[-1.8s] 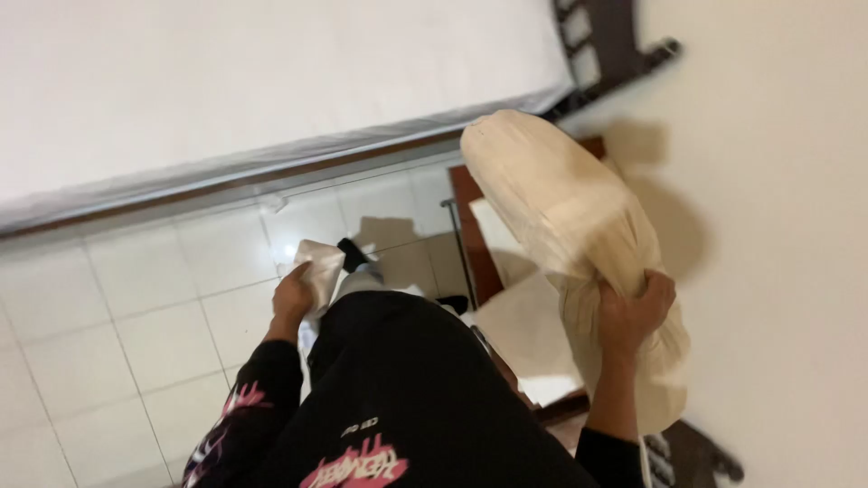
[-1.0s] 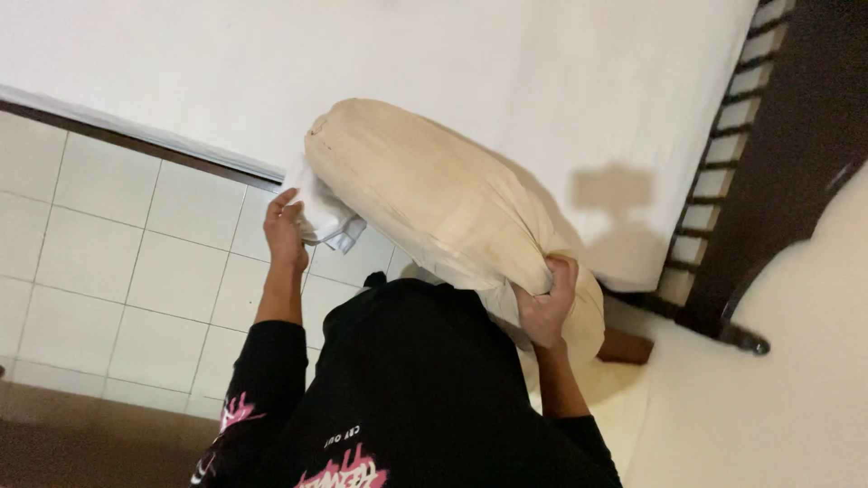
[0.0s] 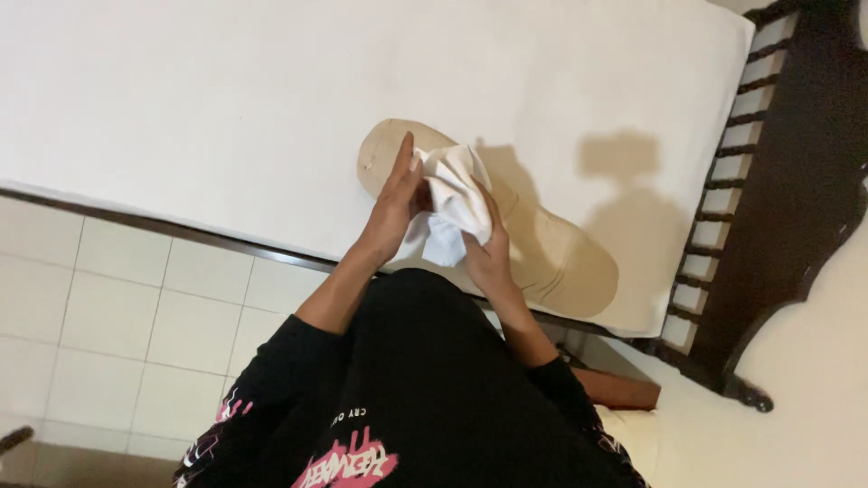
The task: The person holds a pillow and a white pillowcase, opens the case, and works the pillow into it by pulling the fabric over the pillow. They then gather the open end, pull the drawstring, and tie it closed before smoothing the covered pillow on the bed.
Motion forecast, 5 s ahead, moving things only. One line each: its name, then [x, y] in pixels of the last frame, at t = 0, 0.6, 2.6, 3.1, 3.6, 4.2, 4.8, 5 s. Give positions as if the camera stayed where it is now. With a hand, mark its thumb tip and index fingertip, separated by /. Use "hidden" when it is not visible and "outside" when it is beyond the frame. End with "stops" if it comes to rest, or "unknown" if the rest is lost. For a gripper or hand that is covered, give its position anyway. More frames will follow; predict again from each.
long beige bolster pillow: [509, 228] [509, 228] [509, 228] [509, 228] [509, 228] [509, 228] [466, 172] [469, 180]
white drawstring pillowcase: [452, 201] [414, 194] [405, 215] [305, 125] outside [253, 39] [267, 21] [273, 27]
left hand: [421, 167]/[410, 137] [326, 150]/[312, 108] [325, 249]/[329, 258] unknown
right hand: [452, 225]/[468, 183] [497, 224]/[480, 209] [426, 255]/[432, 256] unknown

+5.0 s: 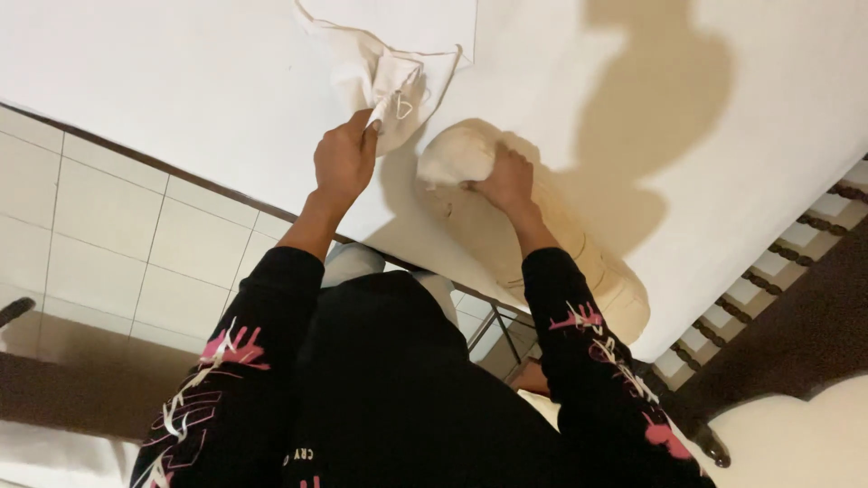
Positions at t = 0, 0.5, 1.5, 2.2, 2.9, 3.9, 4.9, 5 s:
long beige bolster pillow: [549, 228] [536, 289] [557, 344] [560, 309] [572, 337] [551, 328] [510, 295] [512, 295]
white drawstring pillowcase: [393, 34] [410, 38] [511, 289] [509, 245] [499, 291] [500, 273] [470, 331] [469, 329]
left hand: [376, 127]/[373, 116] [427, 145]/[420, 144] [569, 450]/[606, 438] [530, 395]/[537, 382] [491, 312]/[491, 291] [466, 296]/[470, 286] [497, 419]/[493, 417] [489, 408]/[488, 404]
right hand: [463, 189]/[499, 143] [525, 304]/[540, 261] [567, 329]/[572, 287] [605, 282]/[631, 268] [596, 373]/[619, 332] [616, 343]/[650, 320] [539, 314]/[544, 279] [543, 320]/[546, 293]

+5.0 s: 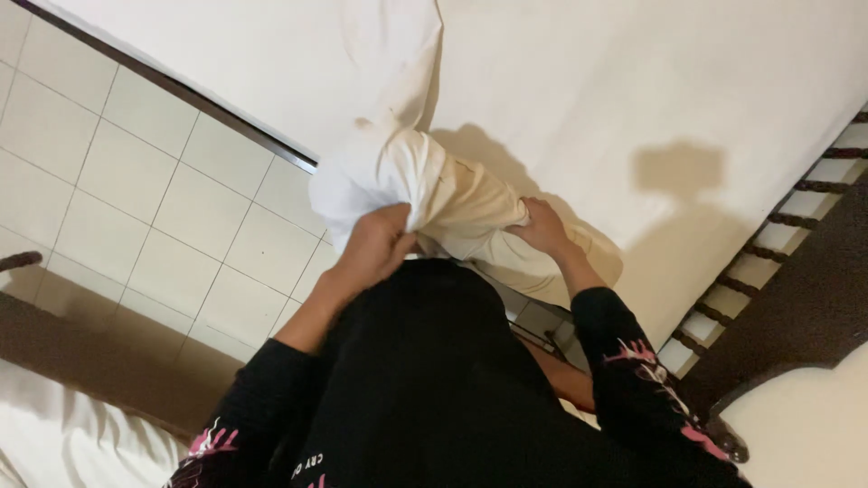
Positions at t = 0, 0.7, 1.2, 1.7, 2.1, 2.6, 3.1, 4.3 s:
long beige bolster pillow: [475, 210] [457, 309] [398, 313] [360, 311] [406, 311] [413, 314] [488, 288] [436, 303]
white drawstring pillowcase: [387, 122] [363, 87] [316, 69] [302, 106] [373, 104] [361, 122] [469, 71] [399, 134]
left hand: [412, 236]/[410, 228] [427, 185]/[443, 184] [354, 169]/[367, 160] [330, 284]/[341, 274] [345, 259]/[369, 239] [392, 289]/[394, 291] [447, 255]/[466, 240] [395, 268]/[377, 252]
right hand: [504, 229]/[509, 206] [489, 402]/[504, 398] [411, 231]/[457, 172] [391, 231]/[403, 191] [452, 285]/[455, 273] [420, 268]/[420, 243] [562, 244]/[552, 227] [505, 224]/[496, 243]

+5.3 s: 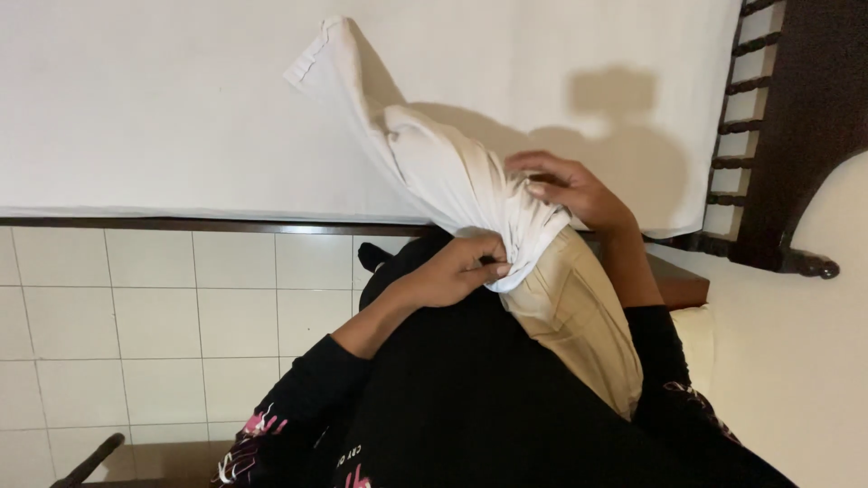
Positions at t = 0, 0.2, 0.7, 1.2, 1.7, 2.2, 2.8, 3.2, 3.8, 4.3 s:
long beige bolster pillow: [532, 264] [530, 263] [532, 257] [525, 261] [523, 264] [525, 257] [513, 249] [509, 251] [524, 237] [541, 228]
white drawstring pillowcase: [434, 163] [436, 167] [454, 178] [467, 183] [453, 191] [470, 188] [464, 183] [450, 184] [474, 163] [479, 149]
left hand: [505, 269]/[496, 269] [476, 245]/[469, 249] [494, 254]/[485, 256] [448, 185]/[431, 187] [485, 239]/[476, 241] [456, 217]/[450, 213] [417, 160]/[399, 142] [474, 195]/[474, 191] [449, 207]/[448, 190] [482, 211]/[479, 222]
right hand: [527, 180]/[515, 170] [526, 196]/[527, 206] [525, 171]/[514, 168] [516, 191]/[509, 199] [509, 194]/[500, 194] [507, 175]/[510, 181] [489, 193]/[500, 208] [493, 172]/[484, 162] [539, 141]/[535, 146] [581, 140]/[551, 114]

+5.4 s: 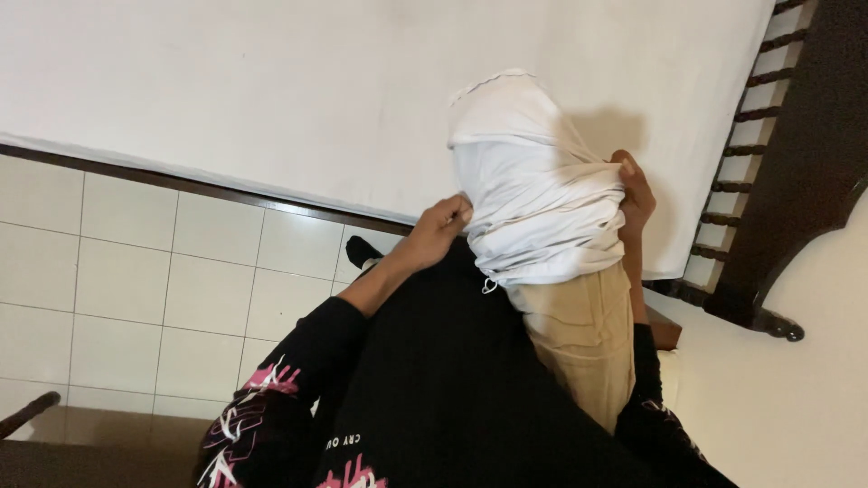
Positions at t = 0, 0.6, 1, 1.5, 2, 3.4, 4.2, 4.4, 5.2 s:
long beige bolster pillow: [556, 258] [555, 262] [523, 265] [504, 284] [480, 283] [445, 198] [393, 135] [403, 130] [406, 116]
white drawstring pillowcase: [536, 190] [495, 193] [497, 202] [455, 221] [406, 247] [373, 213] [309, 142] [315, 134] [360, 107]
left hand: [468, 211]/[464, 216] [500, 291]/[511, 294] [466, 191]/[454, 170] [433, 186]/[444, 188] [339, 201]/[336, 187] [273, 244]/[276, 237] [253, 136]/[250, 143] [257, 134]/[257, 142] [223, 89]/[250, 80]
right hand: [607, 173]/[594, 180] [572, 156]/[563, 163] [519, 174]/[517, 187] [511, 221]/[500, 205] [452, 235]/[439, 199] [487, 160]/[492, 158] [433, 185]/[438, 188] [406, 194]/[413, 196] [546, 132]/[547, 137]

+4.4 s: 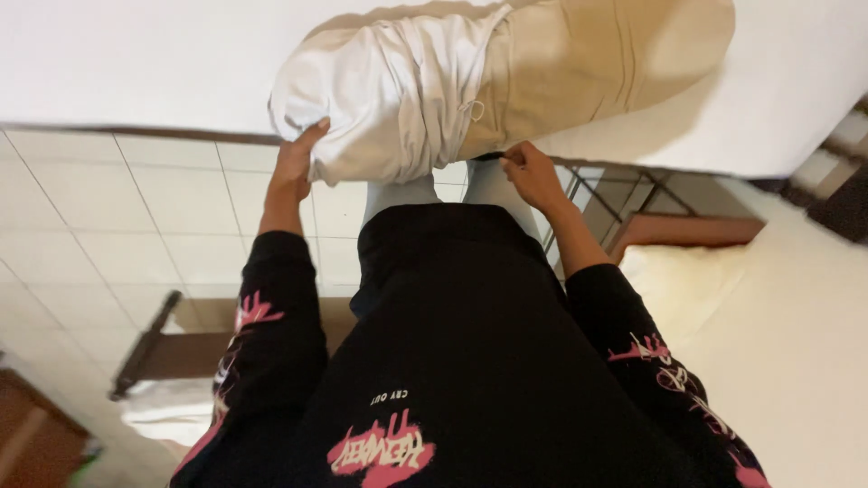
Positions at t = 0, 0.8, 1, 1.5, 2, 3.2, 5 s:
long beige bolster pillow: [499, 75] [566, 178] [585, 209] [544, 129] [487, 55] [512, 99] [465, 55]
white drawstring pillowcase: [387, 95] [516, 192] [535, 232] [473, 157] [400, 95] [456, 103] [416, 55]
left hand: [325, 121]/[317, 112] [421, 320]/[413, 243] [429, 391]/[444, 324] [317, 238]/[331, 213] [296, 170]/[270, 188] [207, 94]/[208, 109] [300, 86]/[250, 98]
right hand: [503, 159]/[509, 155] [715, 98]/[713, 103] [763, 82]/[772, 82] [635, 59]/[643, 47] [553, 135]/[551, 130] [673, 45]/[672, 44] unknown

